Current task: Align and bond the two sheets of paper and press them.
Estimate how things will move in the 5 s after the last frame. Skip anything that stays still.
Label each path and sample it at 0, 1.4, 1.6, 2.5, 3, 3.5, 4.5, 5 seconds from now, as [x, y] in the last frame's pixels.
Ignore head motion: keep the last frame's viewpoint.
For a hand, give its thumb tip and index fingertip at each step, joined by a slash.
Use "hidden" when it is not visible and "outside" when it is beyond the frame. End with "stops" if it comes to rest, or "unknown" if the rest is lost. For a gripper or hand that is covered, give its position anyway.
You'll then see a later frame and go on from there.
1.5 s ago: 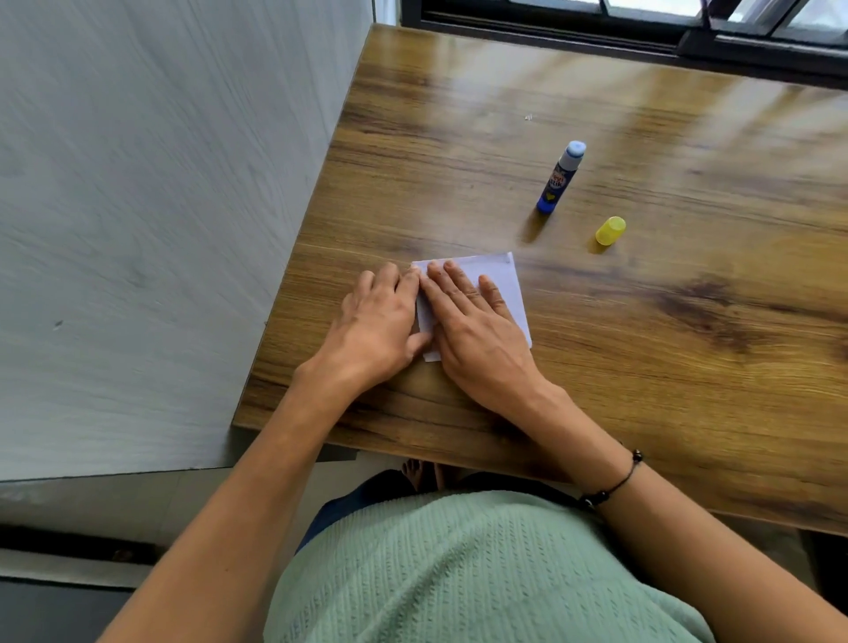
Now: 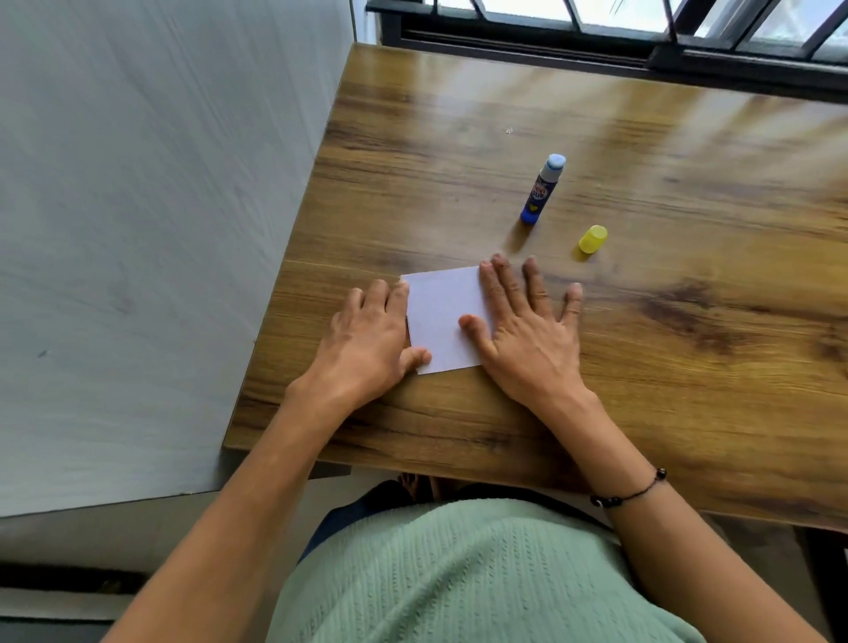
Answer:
stacked white paper sheets: [453, 318] [453, 318] [456, 325] [473, 298] [483, 294] [490, 305] [498, 311] [496, 282]
left hand: [430, 344]/[406, 268] [507, 271]/[491, 253] [500, 270]/[495, 251] [479, 229]/[471, 241] [455, 244]/[471, 224] [534, 239]/[530, 241] [536, 250]/[529, 252] [504, 207]/[496, 220]
right hand: [466, 310]/[487, 256] [483, 313]/[520, 260] [484, 310]/[510, 263] [517, 287]/[522, 299] [537, 270]/[529, 277] [525, 252]/[528, 266] [534, 236]/[532, 255] [526, 262]/[527, 273]

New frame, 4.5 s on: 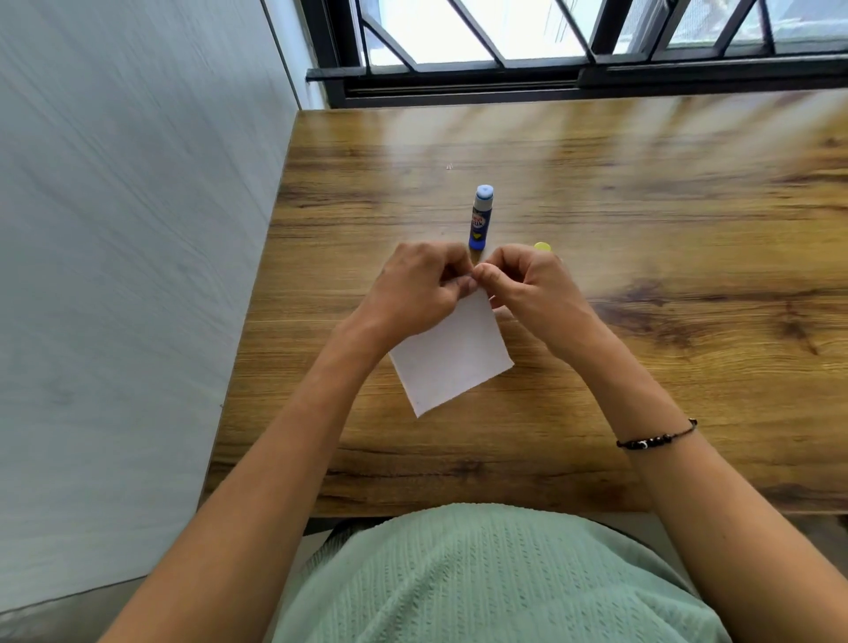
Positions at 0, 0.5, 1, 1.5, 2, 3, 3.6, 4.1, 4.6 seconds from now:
stacked white paper sheets: [445, 342] [437, 315] [429, 325] [429, 346] [418, 303] [429, 298] [438, 301] [443, 300] [421, 300]
left hand: [476, 278]/[471, 280] [438, 242]/[430, 256] [407, 263]/[404, 270] [456, 278]/[456, 282] [397, 224]/[402, 238] [419, 210]/[422, 221] [399, 265]/[403, 240] [457, 229]/[453, 241] [402, 222]/[412, 234]
right hand: [472, 264]/[474, 283] [469, 290]/[471, 300] [477, 290]/[479, 300] [458, 287]/[468, 290] [473, 300]/[476, 311] [467, 263]/[471, 275] [488, 258]/[484, 272] [467, 235]/[470, 245] [486, 284]/[485, 294]

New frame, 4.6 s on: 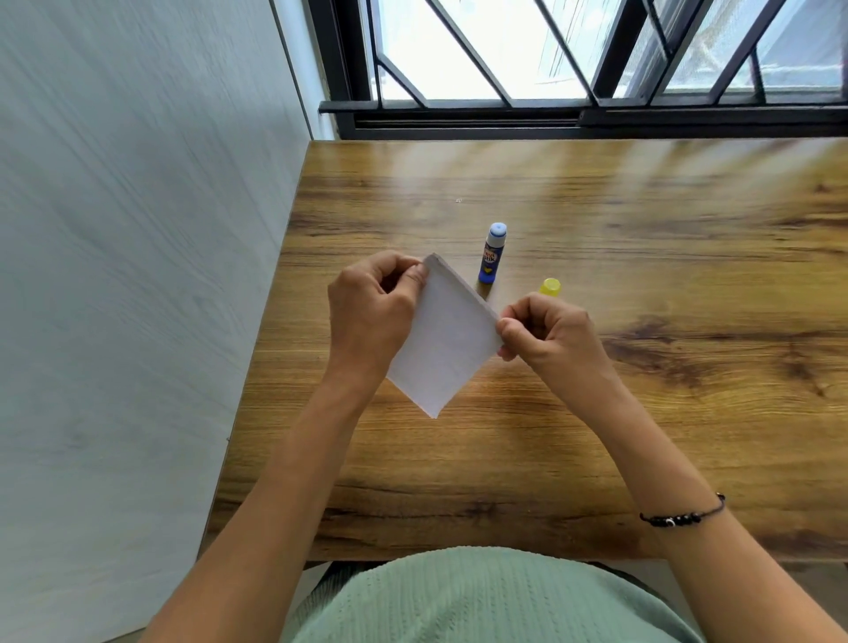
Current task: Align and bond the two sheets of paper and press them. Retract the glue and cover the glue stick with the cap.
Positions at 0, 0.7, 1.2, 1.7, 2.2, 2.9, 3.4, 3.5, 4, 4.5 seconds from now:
stacked white paper sheets: [437, 337] [455, 362] stops
left hand: [420, 259]/[430, 272] [412, 339]/[403, 297] [430, 369]/[422, 324] [426, 377]/[420, 321] [423, 378]/[417, 321] [482, 279]/[467, 239] [493, 255]/[488, 253] [492, 252]/[490, 247] [495, 253]/[498, 241] [484, 256]/[485, 248]
right hand: [500, 321]/[499, 331] [498, 303]/[492, 301] [449, 371]/[440, 334] [442, 376]/[452, 312] [452, 366]/[471, 308] [500, 286]/[519, 240] [507, 275]/[494, 257] [513, 266]/[492, 270] [501, 275]/[481, 290] [507, 270]/[468, 293]

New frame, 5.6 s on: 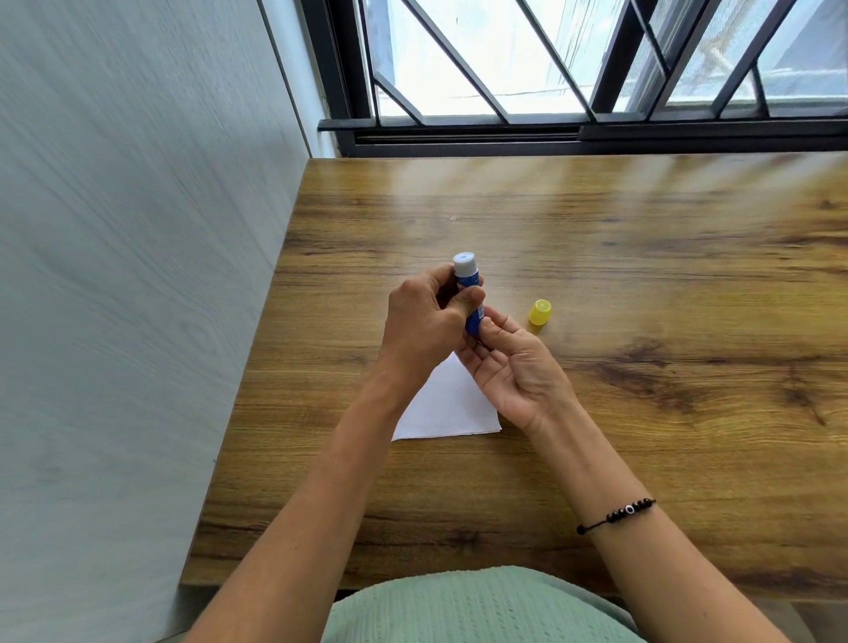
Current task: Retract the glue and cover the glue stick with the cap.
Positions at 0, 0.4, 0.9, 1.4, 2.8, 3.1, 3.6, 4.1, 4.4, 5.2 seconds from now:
right hand: [474, 317]/[468, 303] [478, 311]/[463, 316] [483, 308]/[455, 326] [487, 301]/[448, 317] [470, 314]/[452, 324] [469, 313]/[452, 313] [465, 321]/[458, 310] [467, 318]/[457, 312] [488, 310]/[442, 331] [480, 314]/[447, 328]

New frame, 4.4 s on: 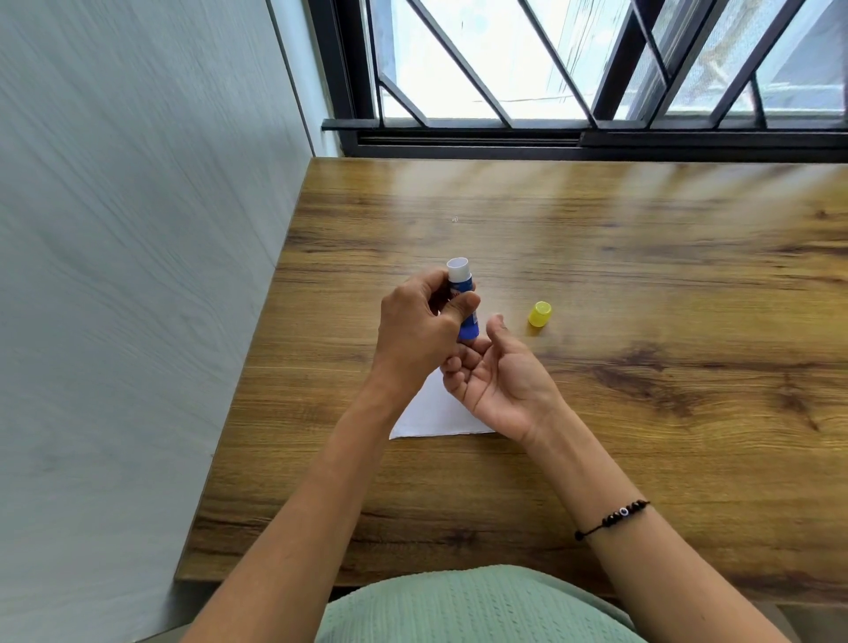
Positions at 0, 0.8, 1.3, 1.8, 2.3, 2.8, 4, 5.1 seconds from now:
blue glue stick: [464, 298] [465, 305] [465, 302] [471, 299] [475, 294] [480, 295] [486, 300] [474, 297]
left hand: [471, 294]/[471, 287] [470, 299]/[471, 290] [473, 298]/[475, 285] [480, 294]/[481, 281] [482, 290]/[483, 277] [488, 290]/[489, 278] [493, 296]/[494, 282] [489, 284]/[481, 287]
right hand: [489, 310]/[443, 330] [481, 314]/[449, 327] [480, 311]/[457, 312] [479, 323]/[471, 308] [481, 320]/[477, 307] [485, 316]/[476, 315] [492, 315]/[474, 322] [490, 318]/[482, 316]

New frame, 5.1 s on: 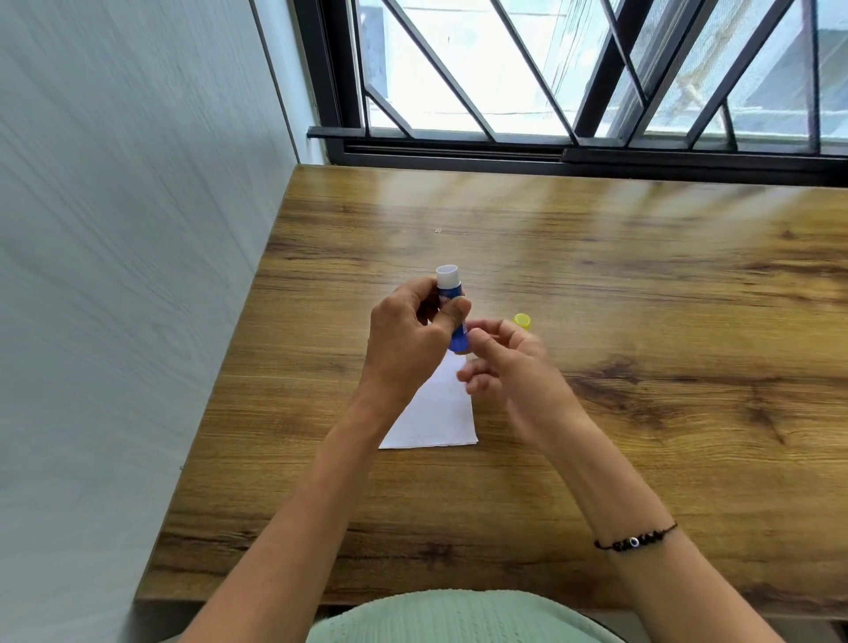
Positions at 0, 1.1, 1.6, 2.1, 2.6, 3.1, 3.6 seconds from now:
blue glue stick: [453, 309] [440, 310] [443, 320] [451, 330] [462, 316] stops
yellow glue stick cap: [522, 323] [505, 286] [486, 302] [481, 314] [495, 296] [473, 291] [471, 286]
left hand: [468, 297]/[460, 299] [464, 310]/[460, 297] [466, 323]/[466, 315] [470, 330]/[472, 330] [485, 311]/[472, 295] [471, 308]/[466, 309] [474, 313]/[468, 306]
right hand: [469, 330]/[461, 328] [500, 295]/[490, 269] [484, 311]/[471, 291] [466, 312]/[474, 312] [468, 293]/[485, 294] [464, 298]/[469, 280] [463, 291]/[473, 276]

